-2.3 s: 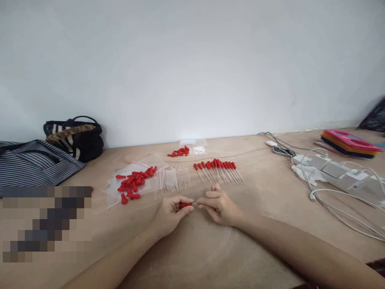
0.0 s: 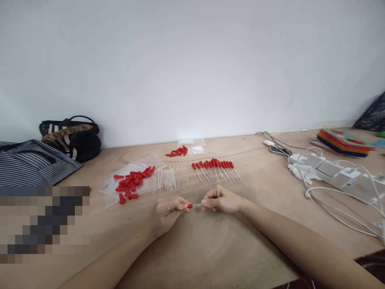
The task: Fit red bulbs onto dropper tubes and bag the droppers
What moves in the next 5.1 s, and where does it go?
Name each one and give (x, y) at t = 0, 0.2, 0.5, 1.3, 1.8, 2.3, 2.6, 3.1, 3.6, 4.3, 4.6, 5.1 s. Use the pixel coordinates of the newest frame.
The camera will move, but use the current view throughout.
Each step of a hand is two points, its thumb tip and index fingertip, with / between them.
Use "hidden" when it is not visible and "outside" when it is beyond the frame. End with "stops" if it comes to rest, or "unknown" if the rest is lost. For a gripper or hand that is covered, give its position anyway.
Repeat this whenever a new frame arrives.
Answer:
red rubber bulb: (189, 206) (189, 205) (187, 193) hidden hidden hidden hidden hidden hidden hidden hidden hidden
clear dropper tube: (197, 206) (197, 205) (199, 194) hidden hidden hidden hidden hidden hidden hidden hidden hidden
red rubber bulb: hidden hidden hidden hidden hidden hidden (163, 172) (182, 198) (182, 197) (181, 203) (180, 205) (179, 206)
clear dropper tube: hidden hidden hidden hidden hidden (188, 166) (197, 177) (198, 195) (194, 196) (194, 202) stops
left hand: (187, 208)/(187, 217) (187, 208)/(187, 212) (184, 203)/(181, 189) (143, 182)/(140, 182) (141, 181)/(137, 177) (152, 167)/(146, 171) (166, 175)/(166, 175) (186, 200)/(187, 199) (187, 199)/(188, 198) (189, 205)/(190, 202) stops
right hand: (201, 205)/(203, 213) (201, 204)/(203, 212) (202, 194)/(203, 202) (207, 169)/(209, 172) (189, 174)/(192, 173) (190, 170)/(192, 171) (204, 180)/(201, 180) (207, 196)/(201, 197) (201, 200)/(198, 202) (203, 202)/(196, 203) (201, 204)/(194, 205) (198, 203)/(192, 206)

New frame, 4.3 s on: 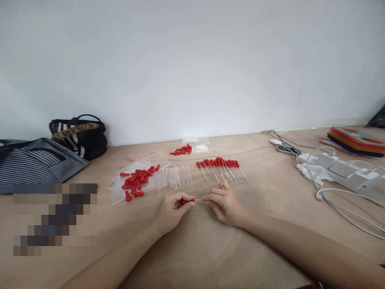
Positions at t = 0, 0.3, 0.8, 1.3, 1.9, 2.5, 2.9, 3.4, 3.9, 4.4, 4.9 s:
red rubber bulb: (186, 201) (185, 203) (184, 204) (201, 170) hidden hidden hidden hidden hidden hidden hidden
clear dropper tube: (199, 201) (199, 202) (196, 201) (211, 174) hidden hidden hidden hidden hidden hidden hidden
red rubber bulb: hidden hidden hidden hidden hidden hidden (141, 180) (191, 203) (188, 196) (187, 198) (188, 201)
clear dropper tube: hidden hidden hidden hidden hidden hidden (192, 167) (205, 191) (202, 196) (201, 199) (201, 201)
left hand: (194, 203)/(195, 201) (195, 206)/(195, 202) (194, 205)/(195, 203) (168, 186)/(164, 179) (152, 183)/(150, 180) (146, 179)/(141, 176) (151, 177)/(149, 175) (192, 206)/(196, 202) (191, 198)/(192, 198) (192, 200)/(193, 198) (195, 206)/(194, 201)
right hand: (208, 201)/(201, 202) (207, 202)/(200, 204) (203, 202)/(197, 204) (215, 178)/(209, 175) (217, 170)/(217, 173) (190, 175)/(192, 173) (194, 171)/(192, 170) (214, 194)/(210, 197) (208, 198)/(206, 203) (207, 202)/(204, 204) (207, 202)/(204, 206)

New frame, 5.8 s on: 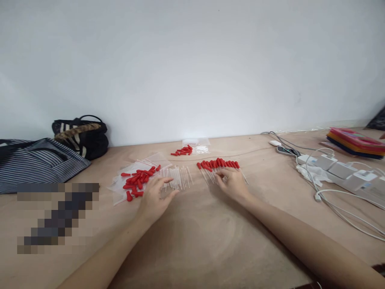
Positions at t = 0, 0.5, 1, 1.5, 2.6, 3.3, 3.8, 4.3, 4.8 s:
red rubber bulb: hidden hidden hidden (141, 182) (188, 204) (184, 196) (184, 196) (185, 199) (184, 202)
clear dropper tube: hidden hidden hidden hidden (210, 178) (196, 195) (197, 196) (198, 199) (196, 201)
left hand: (176, 190)/(173, 181) (153, 184)/(150, 181) (151, 186)/(146, 184) (148, 182)/(143, 180) (189, 208)/(194, 205) (186, 197)/(187, 198) (191, 199)/(189, 197) (193, 204)/(191, 200) (193, 205)/(193, 203)
right hand: (217, 176)/(215, 179) (218, 169)/(219, 168) (201, 171)/(203, 172) (192, 172)/(193, 174) (219, 183)/(213, 184) (207, 199)/(199, 198) (205, 201)/(201, 203) stops

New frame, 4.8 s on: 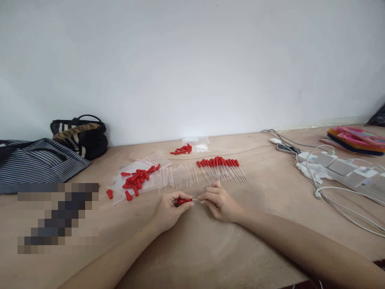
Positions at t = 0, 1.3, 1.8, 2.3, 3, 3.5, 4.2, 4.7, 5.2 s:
red rubber bulb: (184, 201) (196, 164) hidden hidden hidden hidden hidden hidden hidden
red rubber bulb: (128, 195) (128, 195) (133, 196) (156, 196) (190, 196) (189, 195) (187, 200) (188, 198) (196, 174)
clear dropper tube: hidden hidden hidden (207, 169) (202, 194) (201, 195) (199, 198) (199, 197) (207, 178)
left hand: (193, 204)/(192, 202) (117, 197)/(118, 193) (136, 189)/(121, 200) unknown
right hand: (205, 201)/(199, 204) (198, 169)/(199, 170) (194, 173)/(195, 173) (213, 173)/(211, 176) (212, 197)/(203, 196) (209, 201)/(202, 200) (209, 199)/(197, 198) (207, 197)/(198, 197) (212, 182)/(206, 181)

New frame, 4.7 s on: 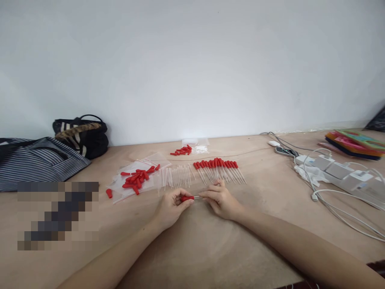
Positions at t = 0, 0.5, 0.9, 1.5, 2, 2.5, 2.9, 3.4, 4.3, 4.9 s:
red rubber bulb: (187, 198) (196, 175) (199, 164) hidden hidden hidden hidden hidden hidden hidden
clear dropper tube: (198, 197) (206, 179) hidden hidden hidden hidden hidden hidden hidden hidden
red rubber bulb: (109, 193) (109, 193) (110, 192) (111, 191) (106, 190) (137, 170) (188, 199) (190, 195) (188, 196) (188, 198)
clear dropper tube: hidden hidden hidden hidden hidden (211, 180) (208, 190) (201, 194) (199, 195) (199, 198)
left hand: (193, 201)/(191, 198) (181, 193)/(176, 178) (123, 193)/(116, 190) (122, 193)/(113, 194) (114, 189)/(107, 194) (139, 174)/(141, 167) (188, 203)/(191, 201) (191, 196)/(192, 198) (193, 198)/(193, 195) (194, 201)/(193, 197)
right hand: (206, 198)/(197, 198) (211, 183)/(205, 181) (206, 168)/(206, 170) (192, 170)/(194, 170) (190, 166)/(194, 168) (220, 183)/(213, 183) (216, 191)/(207, 190) (210, 197)/(203, 195) (207, 199)/(198, 196) (212, 200)/(196, 197)

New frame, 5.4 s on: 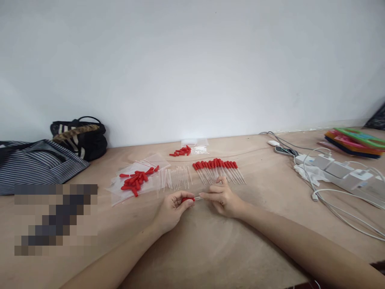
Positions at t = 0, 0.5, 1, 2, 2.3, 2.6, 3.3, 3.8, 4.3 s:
red rubber bulb: (188, 199) (188, 201) (187, 197) (186, 198) (185, 199) (183, 198) (180, 201) (193, 176) hidden
clear dropper tube: (199, 197) (199, 199) (198, 197) (197, 196) (196, 197) (194, 196) (194, 198) (204, 180) hidden
left hand: (194, 201)/(194, 199) (195, 203)/(195, 200) (193, 198)/(192, 197) (194, 201)/(193, 198) (195, 202)/(193, 200) (193, 200)/(191, 197) (191, 202)/(190, 200) (177, 192)/(175, 183) (140, 185)/(135, 185)
right hand: (213, 198)/(196, 197) (213, 200)/(197, 199) (208, 197)/(197, 196) (211, 198)/(198, 197) (209, 199)/(198, 198) (201, 198)/(194, 197) (202, 197)/(197, 200) (211, 184)/(208, 185) (210, 172)/(211, 176)

